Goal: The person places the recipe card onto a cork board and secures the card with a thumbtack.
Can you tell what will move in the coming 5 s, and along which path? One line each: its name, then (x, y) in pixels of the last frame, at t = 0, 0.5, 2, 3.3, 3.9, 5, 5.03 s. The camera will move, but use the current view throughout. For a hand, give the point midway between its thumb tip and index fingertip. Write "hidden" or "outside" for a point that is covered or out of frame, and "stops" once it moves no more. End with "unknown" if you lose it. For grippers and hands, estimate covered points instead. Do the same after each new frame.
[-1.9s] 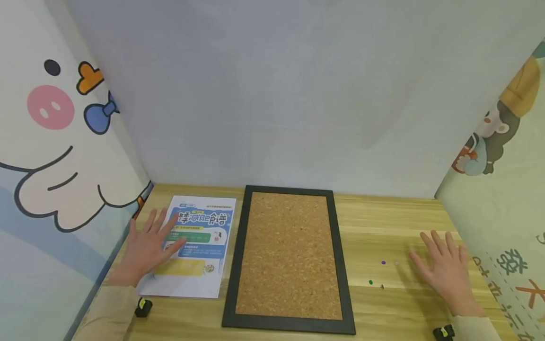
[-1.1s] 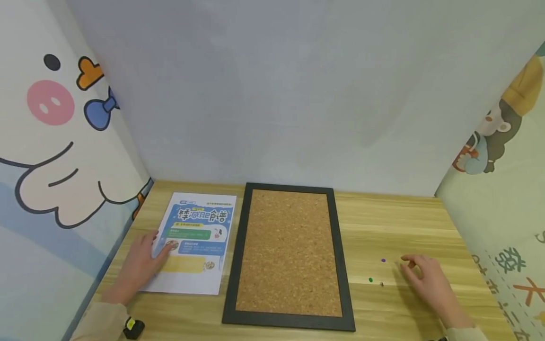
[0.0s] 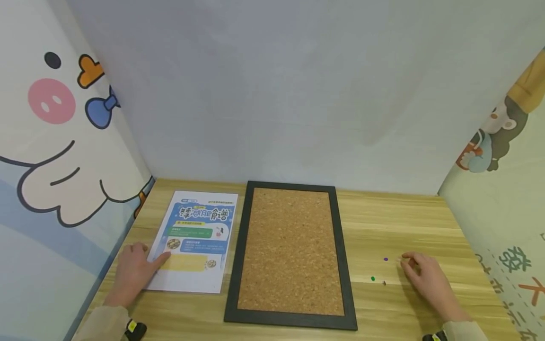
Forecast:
laminated recipe card: (193, 240) (193, 240) (190, 240) (189, 228) (208, 219) (250, 222) (251, 222)
left hand: (162, 249) (163, 250) (153, 245) (154, 236) (167, 228) (207, 231) (207, 231)

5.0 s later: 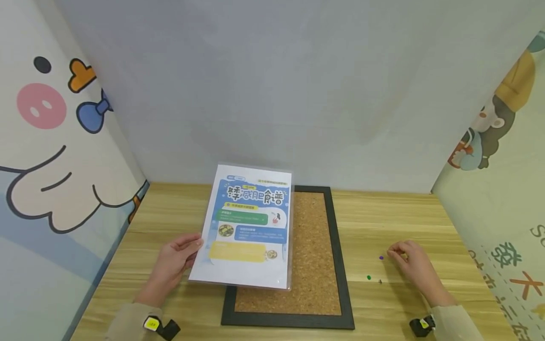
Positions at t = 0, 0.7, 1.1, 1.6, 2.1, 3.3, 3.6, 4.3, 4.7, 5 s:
laminated recipe card: (248, 224) (261, 229) (269, 229) (274, 229) (280, 232) (284, 237) stops
pink thumbtack: (388, 253) (384, 251) (382, 251) (374, 251) (363, 250) (356, 249) stops
left hand: (204, 234) (217, 236) (224, 237) (231, 238) (238, 241) (246, 241) (246, 242) (246, 246) stops
right hand: (378, 248) (375, 248) (372, 247) (365, 246) (355, 246) (348, 244) stops

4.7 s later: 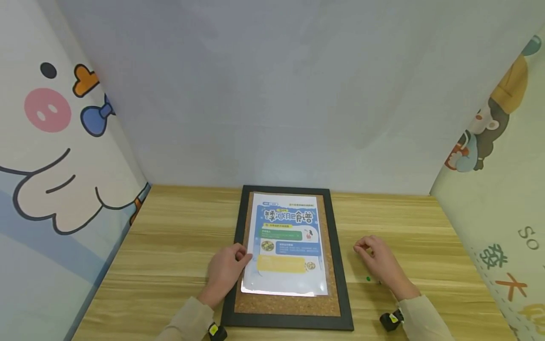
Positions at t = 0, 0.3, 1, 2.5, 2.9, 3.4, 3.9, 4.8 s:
pink thumbtack: (354, 249) (355, 248) (354, 248) (333, 230) (323, 221) (309, 211) (297, 206) (283, 206)
right hand: (347, 244) (347, 243) (347, 244) (326, 226) (317, 218) (303, 209) (292, 205) (279, 204)

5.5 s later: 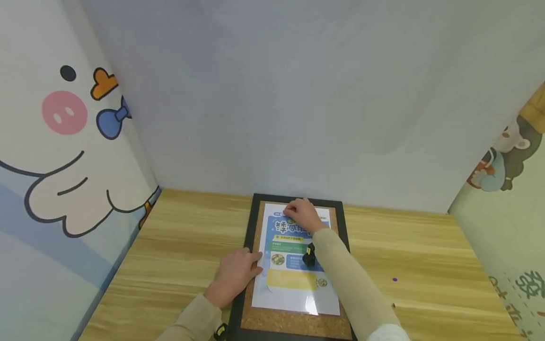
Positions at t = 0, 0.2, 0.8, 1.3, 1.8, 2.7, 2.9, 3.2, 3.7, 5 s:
pink thumbtack: (284, 213) (280, 211) (274, 208) stops
right hand: (280, 210) (276, 209) (270, 206) (270, 203) (268, 203) (268, 204) (268, 204) (268, 204) (276, 205) (316, 212)

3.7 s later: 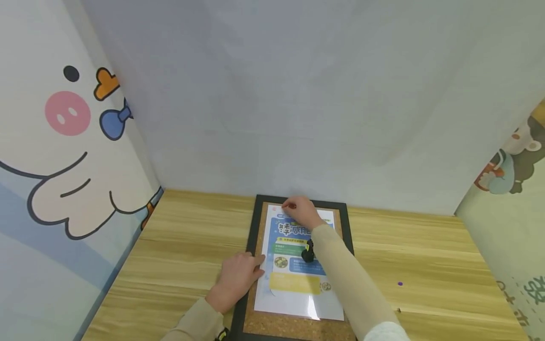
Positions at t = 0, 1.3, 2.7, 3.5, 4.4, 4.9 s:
right hand: (279, 206) (320, 214) (376, 260) (388, 272) stops

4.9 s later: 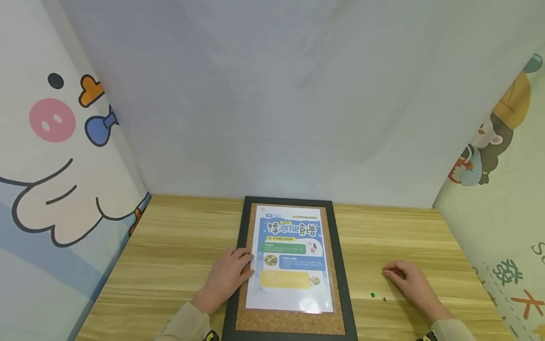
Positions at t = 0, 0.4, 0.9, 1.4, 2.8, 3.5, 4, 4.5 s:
purple thumbtack: (384, 274) (384, 274) (384, 273) (384, 273) (386, 273) (382, 271) (376, 260) (362, 247)
right hand: (374, 264) (374, 265) (374, 265) (374, 264) (375, 265) (372, 261) (366, 253) (353, 242)

